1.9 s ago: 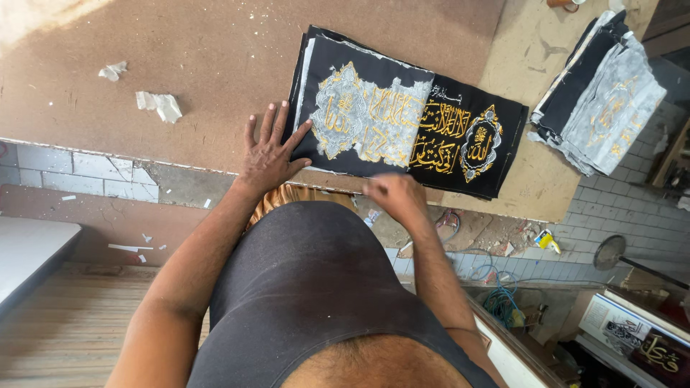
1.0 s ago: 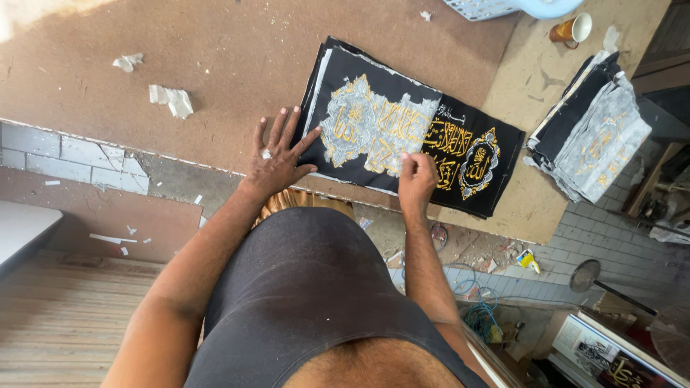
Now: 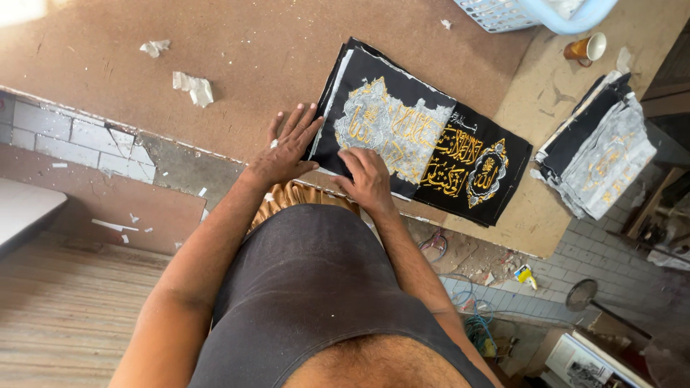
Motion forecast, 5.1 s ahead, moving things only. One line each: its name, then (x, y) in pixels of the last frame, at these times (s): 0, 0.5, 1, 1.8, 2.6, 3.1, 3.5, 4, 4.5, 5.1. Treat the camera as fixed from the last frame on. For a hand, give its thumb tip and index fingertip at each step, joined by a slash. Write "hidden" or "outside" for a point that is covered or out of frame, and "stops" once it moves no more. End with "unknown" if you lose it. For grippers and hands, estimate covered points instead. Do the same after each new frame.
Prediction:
black cloth panel with gold calligraphy: (388, 123) (388, 123) (400, 115) (482, 160) stops
black cloth panel with gold calligraphy: hidden hidden (359, 113) (359, 113) (359, 113) (359, 113) (379, 117) (387, 124) (381, 123) (379, 123)
left hand: (317, 171)/(319, 117) (306, 144)/(313, 137) (332, 139)/(326, 119) (496, 192)/(505, 168) (424, 150)/(423, 128) (320, 132)/(322, 121) (302, 136)/(305, 121) (337, 149)/(327, 154) (336, 145)/(327, 154) (327, 141)/(320, 155)
right hand: (333, 176)/(343, 158) (320, 157)/(326, 148) (402, 141)/(398, 133) (524, 183)/(518, 184) (532, 191)/(542, 195) (375, 183)/(387, 158) (349, 151)/(351, 146) (348, 156)/(354, 152) (339, 152)/(347, 148) (359, 131)/(359, 136)

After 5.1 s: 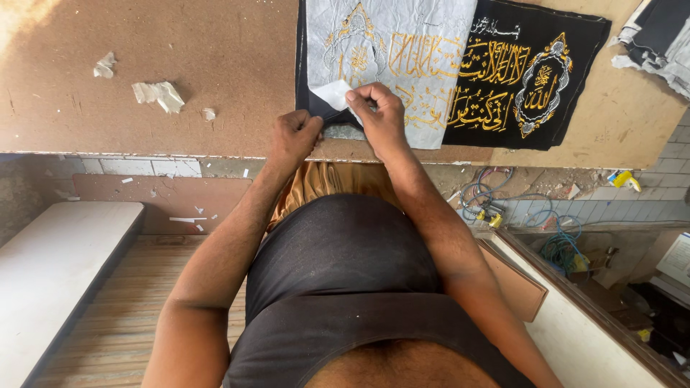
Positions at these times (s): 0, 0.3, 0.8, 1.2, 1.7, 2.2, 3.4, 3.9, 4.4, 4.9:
black cloth panel with gold calligraphy: (383, 67) (381, 66) (380, 67) (384, 66) (381, 64) (387, 63) (385, 59) (391, 56) (390, 56) (378, 51)
long torn strip of white backing paper: (334, 95) (335, 90) (328, 115) (335, 104) (440, 93) (406, 115) (452, 102) (429, 113) (419, 111) (433, 170)
left hand: (316, 119)/(312, 136) (315, 121)/(302, 135) (332, 140)/(325, 133) (341, 132)/(330, 111) (347, 130)/(334, 107) (395, 105)/(386, 58) (407, 124)/(387, 57) (435, 119)/(443, 74) (435, 120)/(443, 73) (419, 117)/(423, 78)
right hand: (347, 98)/(349, 103) (351, 88)/(352, 94) (339, 130)/(344, 121) (341, 106)/(353, 113) (449, 52)/(462, 51) (415, 127)/(421, 119) (460, 118)/(485, 107) (461, 134)/(470, 124) (454, 155)/(455, 154) (468, 184)/(474, 162)

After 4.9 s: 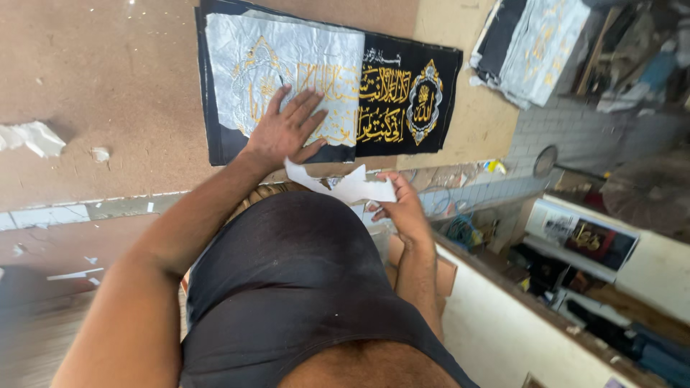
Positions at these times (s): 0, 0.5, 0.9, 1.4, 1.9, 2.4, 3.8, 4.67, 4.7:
black cloth panel with gold calligraphy: (286, 86) (286, 86) (286, 86) (281, 77) (279, 95) (274, 96) (277, 104) stops
long torn strip of white backing paper: (343, 188) (200, 148) outside stops
crumpled piece of white backing paper: hidden hidden hidden (192, 117) (199, 59) (220, 18) (212, 57) (245, 44) (248, 43)
left hand: (325, 142)/(324, 108) (220, 168)/(210, 151) (224, 153)/(212, 152) (225, 160)/(212, 157) (224, 161)/(212, 156) (219, 158)/(210, 155) (241, 97)/(168, 59) (266, 86)/(199, 32) (266, 87)/(200, 32)
right hand: (376, 197)/(378, 178) outside (215, 99)/(213, 70) (192, 123)/(195, 115) (204, 51)/(211, 49) outside (201, 72)/(205, 50) (236, 64)/(251, 46) (239, 61)/(255, 44)

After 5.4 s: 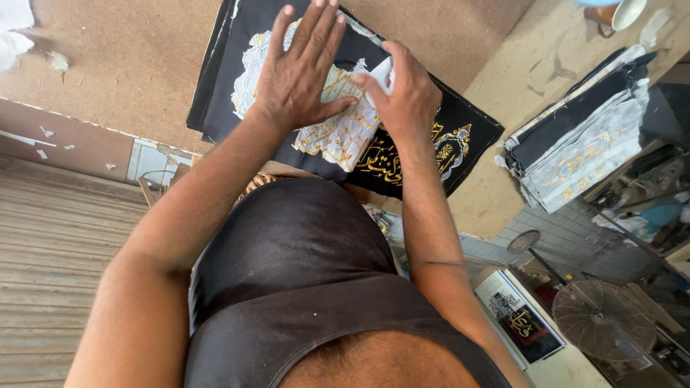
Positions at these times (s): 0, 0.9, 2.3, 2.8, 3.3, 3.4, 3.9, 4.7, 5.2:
black cloth panel with gold calligraphy: (307, 92) (320, 91) (324, 88) (319, 103) (319, 103) (319, 103) (319, 103) (349, 108) (361, 106)
crumpled piece of white backing paper: (379, 78) (398, 84) (408, 88) (463, 87) hidden hidden hidden hidden hidden
left hand: (357, 103)/(334, 17) (367, 100)/(339, 21) (372, 98)/(349, 22) (373, 101)/(349, 25) (392, 117)/(350, 39) (397, 122)/(355, 45) (365, 124)/(339, 42) (173, 155)/(173, 147) (303, 129)/(286, 97)
right hand: (358, 75)/(389, 51) (384, 83)/(402, 69) (396, 82)/(409, 77) (455, 67)/(464, 69) unknown

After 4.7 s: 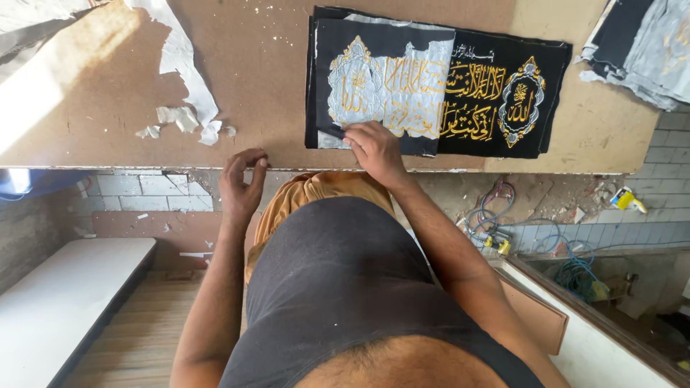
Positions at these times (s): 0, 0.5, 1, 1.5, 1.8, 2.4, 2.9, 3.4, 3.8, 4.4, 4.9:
black cloth panel with gold calligraphy: (383, 86) (393, 80) (424, 77) (481, 99) (485, 96) (500, 99) stops
black cloth panel with gold calligraphy: hidden hidden (379, 81) (387, 76) (383, 78) (366, 86) (366, 86) (371, 88) (399, 80) (379, 82) (385, 82)
left hand: (261, 159)/(260, 154) (347, 110)/(330, 96) (421, 137)/(420, 122) (348, 114)/(337, 83) (347, 115)/(328, 79) (304, 119)/(304, 100) (298, 143)/(297, 114) (303, 144)/(302, 114) (327, 133)/(321, 123) (325, 138)/(320, 139) (322, 136)/(316, 137)
right hand: (348, 139)/(351, 133) (373, 133)/(376, 127) (445, 87)/(441, 84) (551, 104)/(557, 101) (544, 119)/(569, 106) (412, 132)/(420, 116) (322, 148)/(326, 139) (341, 126)/(342, 122) (348, 132)/(350, 118) (335, 131)/(338, 126) (349, 103)/(353, 105)

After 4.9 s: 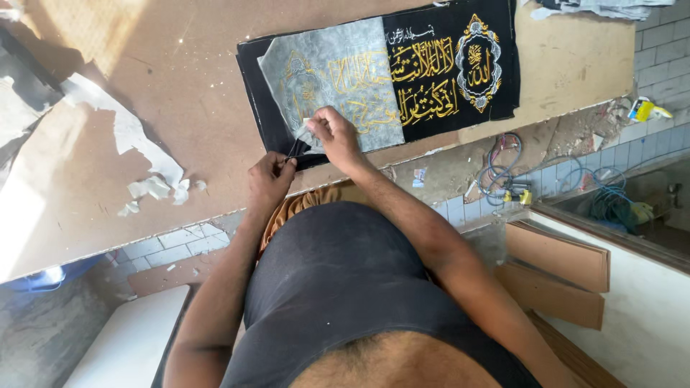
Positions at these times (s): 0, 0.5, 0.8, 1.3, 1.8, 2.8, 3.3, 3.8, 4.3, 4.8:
small scrap of white backing paper: hidden hidden hidden hidden hidden (423, 123) (379, 120) (468, 101) hidden hidden
left hand: (292, 160)/(287, 162) (301, 161)/(290, 155) (302, 166)/(290, 157) (305, 170)/(290, 138) (306, 161)/(295, 135) (328, 157)/(309, 117) (329, 154)/(308, 117) (325, 153)/(306, 119) (228, 156)/(190, 152) (283, 154)/(226, 133)
right hand: (307, 122)/(312, 121) (307, 143)/(306, 137) (340, 114)/(345, 102) (316, 167)/(321, 156) (331, 164)/(349, 148) (425, 116)/(441, 109) (447, 108)/(453, 106) (483, 111)/(485, 106) (292, 166)/(288, 152) (260, 126)/(259, 124)

